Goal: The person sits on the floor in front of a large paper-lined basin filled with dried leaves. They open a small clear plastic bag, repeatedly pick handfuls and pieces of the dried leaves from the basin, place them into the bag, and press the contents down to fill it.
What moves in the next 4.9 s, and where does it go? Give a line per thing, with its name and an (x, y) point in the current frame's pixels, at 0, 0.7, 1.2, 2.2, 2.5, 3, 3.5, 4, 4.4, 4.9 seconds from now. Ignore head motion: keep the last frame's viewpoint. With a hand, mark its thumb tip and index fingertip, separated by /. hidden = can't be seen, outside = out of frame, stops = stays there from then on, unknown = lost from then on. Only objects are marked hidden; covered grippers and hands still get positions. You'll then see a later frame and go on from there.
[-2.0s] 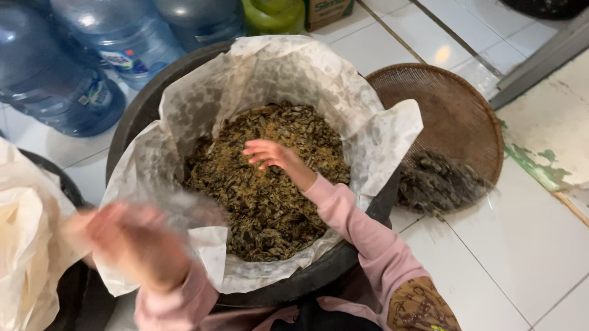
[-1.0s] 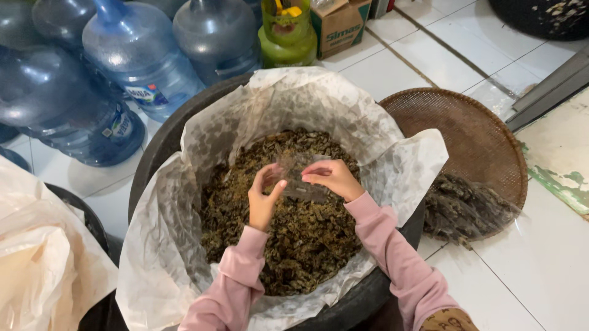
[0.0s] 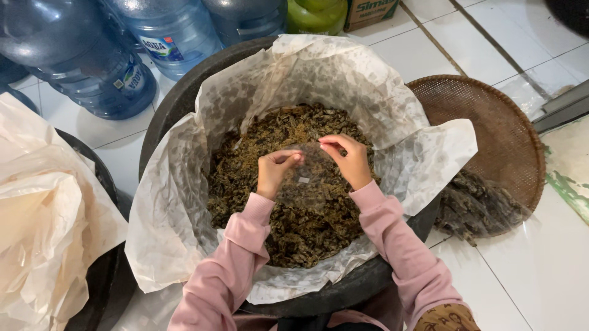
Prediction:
small clear plastic bag: (309, 175) (304, 184) (311, 184) (300, 185) (298, 177) (295, 179) (307, 145) (297, 175) (304, 176) (302, 176)
left hand: (299, 155)/(301, 151) (300, 155)/(298, 157) (304, 163)/(309, 162) (297, 158)/(296, 153) (296, 158)/(294, 153) (310, 178)/(317, 165) (285, 163)/(251, 146) (276, 162)/(291, 146) (270, 160)/(285, 138) (271, 156)/(281, 133)
right hand: (322, 146)/(322, 139) (318, 156)/(317, 143) (321, 154)/(320, 146) (311, 164)/(312, 144) (320, 159)/(321, 155) (309, 182)/(301, 178) (319, 153)/(317, 124) (291, 180)/(283, 165) (287, 180)/(284, 152) (293, 176)/(278, 155)

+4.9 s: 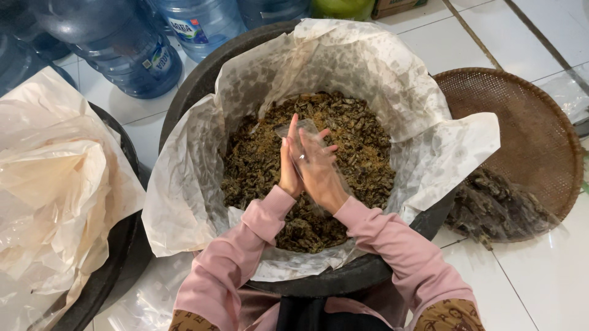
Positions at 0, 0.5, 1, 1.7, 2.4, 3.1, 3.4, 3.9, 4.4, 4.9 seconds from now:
small clear plastic bag: (311, 161) (311, 163) (296, 149) (278, 147) (291, 158) (279, 142) (279, 144) (271, 135) (266, 130) (271, 135)
slender brown dried leaf piece: hidden hidden hidden hidden hidden (329, 140) (310, 167) (273, 131) (255, 131) hidden
left hand: (280, 137)/(293, 116) (310, 153)/(298, 113) (277, 127)/(270, 116) (252, 121)/(262, 120) (269, 127)/(283, 125) (248, 120)/(255, 122) (248, 121)/(255, 125) (247, 123)/(258, 122) (239, 123)/(248, 123) (245, 122)/(256, 120)
right hand: (303, 161)/(288, 138) (301, 166)/(295, 139) (299, 171)/(290, 155) (340, 146)/(340, 141) (337, 193)/(334, 171) (346, 150)/(345, 139) (324, 176)/(322, 165) (299, 140)/(291, 132) (338, 133)/(342, 131) (345, 144)/(355, 137)

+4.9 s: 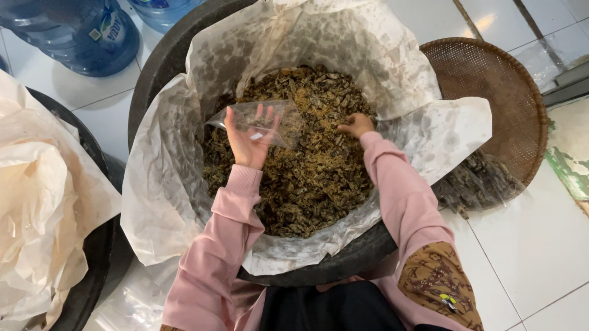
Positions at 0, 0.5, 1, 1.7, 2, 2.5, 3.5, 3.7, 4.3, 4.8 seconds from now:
small clear plastic bag: (258, 123) (252, 123) (250, 121) (269, 130) (271, 130) (270, 130) (253, 120) stops
small dried leaf clump: hidden (339, 107) (279, 135) (254, 111) (252, 114) (249, 113) hidden hidden hidden hidden
left hand: (229, 111)/(239, 105) (220, 107)/(229, 100) (206, 110)/(215, 94) (227, 115)/(243, 102) (224, 115)/(241, 104) (227, 115)/(242, 105) (203, 116)/(218, 115) (203, 115)/(221, 116) stops
right hand: (333, 125)/(343, 118) (336, 95)/(334, 93) (287, 142)/(284, 127) (273, 138)/(272, 129) (280, 139)/(280, 127) (283, 145)/(273, 129) (374, 102)/(371, 98) (372, 117)/(373, 101) (365, 110)/(367, 103) (354, 122)/(357, 120)

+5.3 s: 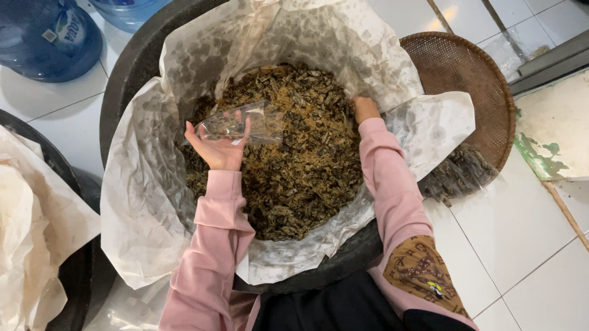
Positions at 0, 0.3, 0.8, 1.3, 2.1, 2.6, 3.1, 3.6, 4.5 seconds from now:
small clear plastic bag: (240, 126) (241, 124) (243, 126) (243, 125) (253, 128) (228, 111) stops
long dark dried leaf piece: hidden hidden hidden (286, 117) (248, 127) hidden hidden hidden hidden
left hand: (186, 122)/(206, 120) (189, 122)/(208, 121) (191, 121)/(210, 121) (190, 120)/(207, 116) (213, 108)/(241, 103) (170, 117)/(196, 103) (175, 117)/(198, 106) stops
right hand: (355, 105)/(346, 98) (351, 112)/(339, 86) (336, 106)/(339, 97) (304, 106)/(300, 100) (262, 138)/(256, 132) (304, 164)/(302, 164) (319, 180)/(316, 176) (300, 199)/(292, 184) (293, 187)/(292, 185)

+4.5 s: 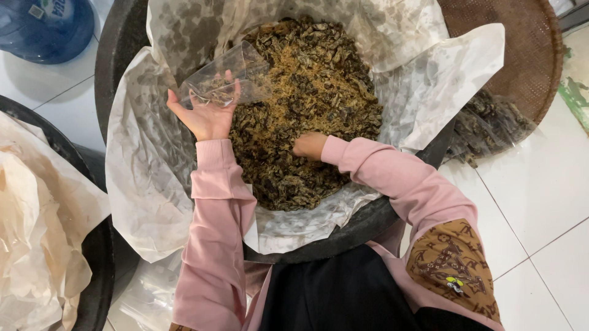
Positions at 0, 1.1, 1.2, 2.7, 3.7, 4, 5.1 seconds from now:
small clear plastic bag: (225, 81) (224, 82) (223, 81) (286, 94) (289, 103) (291, 107) (240, 89)
left hand: (168, 90)/(194, 74) (167, 92)/(194, 75) (167, 93)/(193, 76) (234, 81)/(254, 63) (237, 84)/(256, 63) (247, 85)/(263, 63) (179, 93)/(197, 73)
right hand: (302, 156)/(301, 154) (298, 154)/(300, 154) (300, 157)/(302, 156) (284, 106)/(282, 99) (292, 125)/(275, 103) (289, 124)/(273, 97) (345, 120)/(341, 120)

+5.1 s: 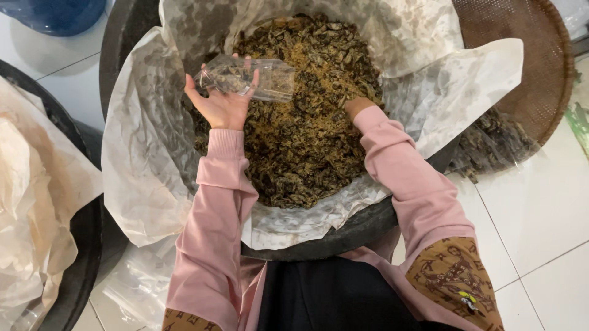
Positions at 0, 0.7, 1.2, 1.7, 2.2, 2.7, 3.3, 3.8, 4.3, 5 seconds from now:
small clear plastic bag: (248, 79) (249, 79) (252, 79) (252, 79) (260, 80) (269, 91) (263, 77) (260, 77) stops
small dark dried leaf piece: hidden hidden hidden (355, 105) (311, 80) hidden hidden hidden hidden hidden
pale yellowish dried leaf piece: hidden hidden hidden hidden hidden hidden hidden hidden (284, 78) (255, 84)
left hand: (186, 76)/(206, 58) (191, 75)/(210, 61) (191, 75)/(211, 61) (192, 74)/(212, 60) (206, 72)/(223, 60) (229, 84)/(261, 75) (211, 77)/(236, 63) (206, 75)/(230, 64) (196, 70)/(212, 54) (214, 64)/(245, 55)
right hand: (350, 122)/(346, 122) (369, 119)/(364, 115) (353, 122)/(353, 109) (349, 105)/(352, 100) (305, 84)/(308, 74) (292, 92)/(289, 75) (363, 83)/(373, 75) (370, 64)/(368, 62) (300, 82)/(301, 71) (274, 87)/(270, 82)

